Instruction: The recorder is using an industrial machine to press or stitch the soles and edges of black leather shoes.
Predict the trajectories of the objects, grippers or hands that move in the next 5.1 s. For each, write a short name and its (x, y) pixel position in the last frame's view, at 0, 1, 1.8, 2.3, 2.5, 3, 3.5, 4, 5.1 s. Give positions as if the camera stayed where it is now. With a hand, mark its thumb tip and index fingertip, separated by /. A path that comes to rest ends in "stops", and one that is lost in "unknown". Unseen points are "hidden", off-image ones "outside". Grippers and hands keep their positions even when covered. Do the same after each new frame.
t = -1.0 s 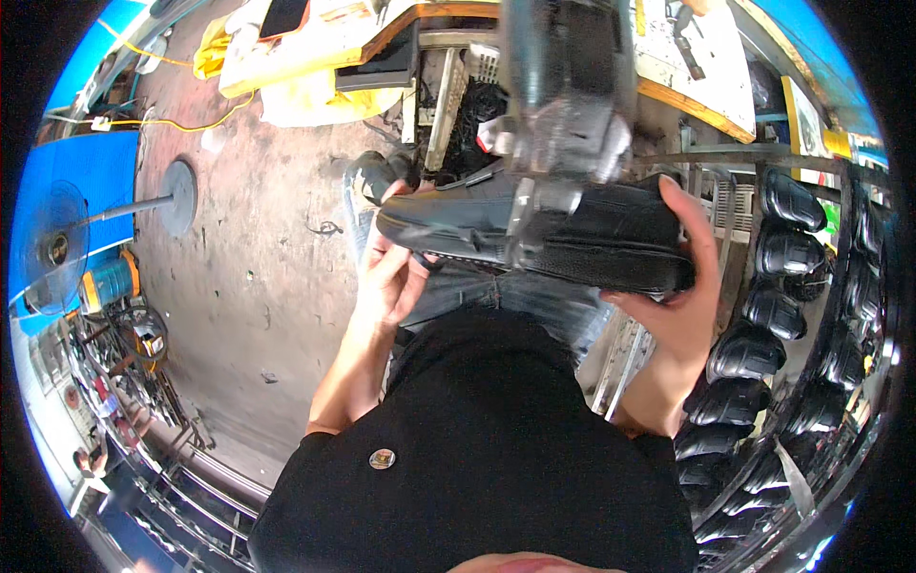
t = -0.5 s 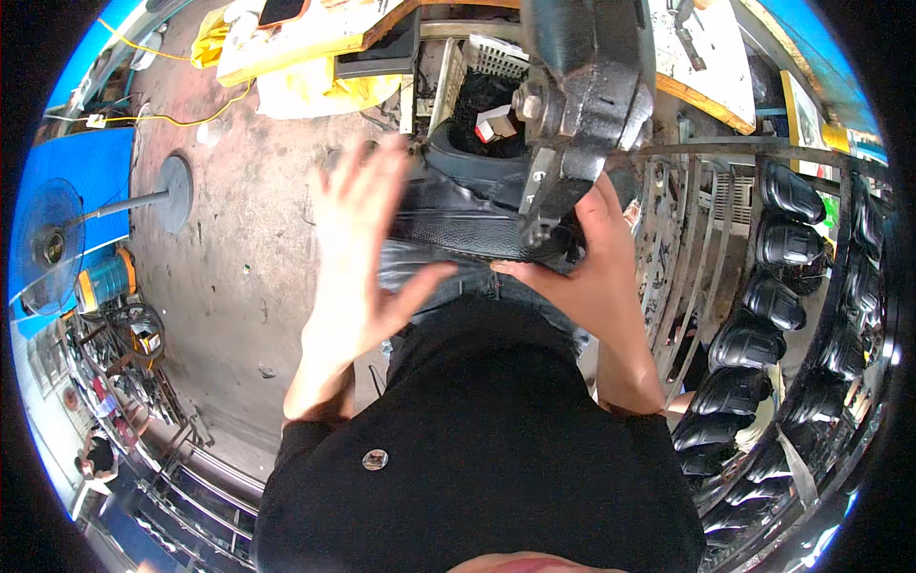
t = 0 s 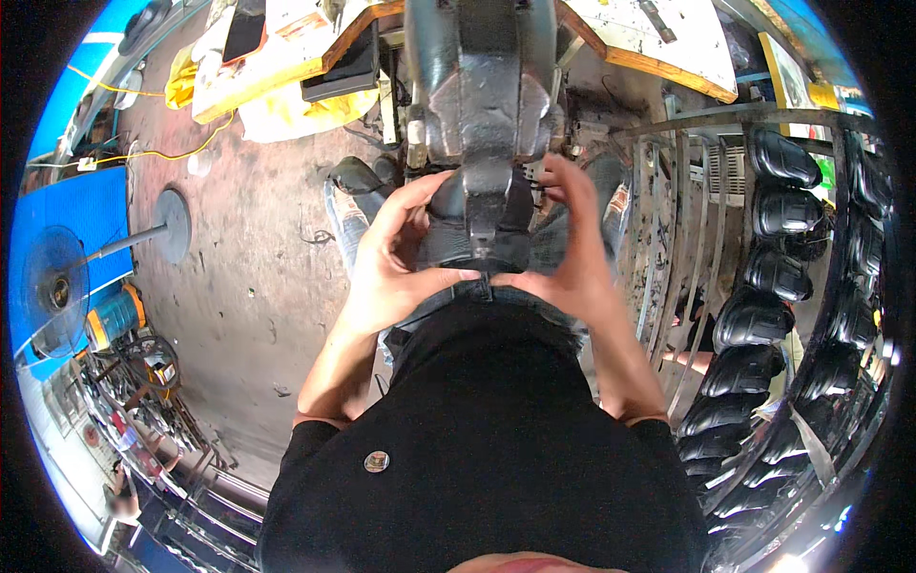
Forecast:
black leather shoe: (479, 229) (542, 232) (556, 224) (518, 217) (527, 215) (538, 219) (549, 208) (552, 217) (532, 212)
left hand: (472, 282)/(449, 186) (460, 304)/(435, 232) (460, 266)/(452, 219) (511, 274)/(501, 192) (506, 270)/(494, 188) (503, 270)/(484, 186) (455, 259)/(440, 197) (466, 261)/(460, 182) (400, 239)/(405, 185)
right hand: (498, 277)/(552, 161) (748, 248)/(710, 154) (609, 260)/(596, 178) (531, 267)/(538, 187) (538, 260)/(533, 185) (547, 267)/(531, 185) (529, 260)/(495, 181) (617, 273)/(666, 177) (605, 272)/(659, 146)

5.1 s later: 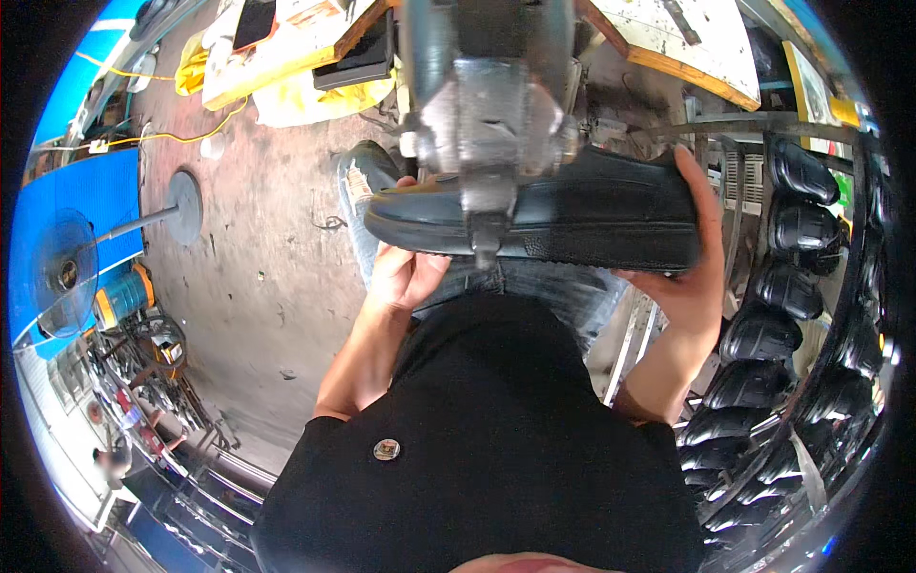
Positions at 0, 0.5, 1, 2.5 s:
black leather shoe: (544, 215) (593, 228) (597, 223) (512, 193)
left hand: (407, 234)/(415, 178) (473, 255)/(483, 164) (472, 246)/(488, 177) (414, 251)/(358, 161)
right hand: (615, 282)/(680, 155) (659, 287)/(737, 206) (658, 297)/(725, 195) (579, 256)/(617, 185)

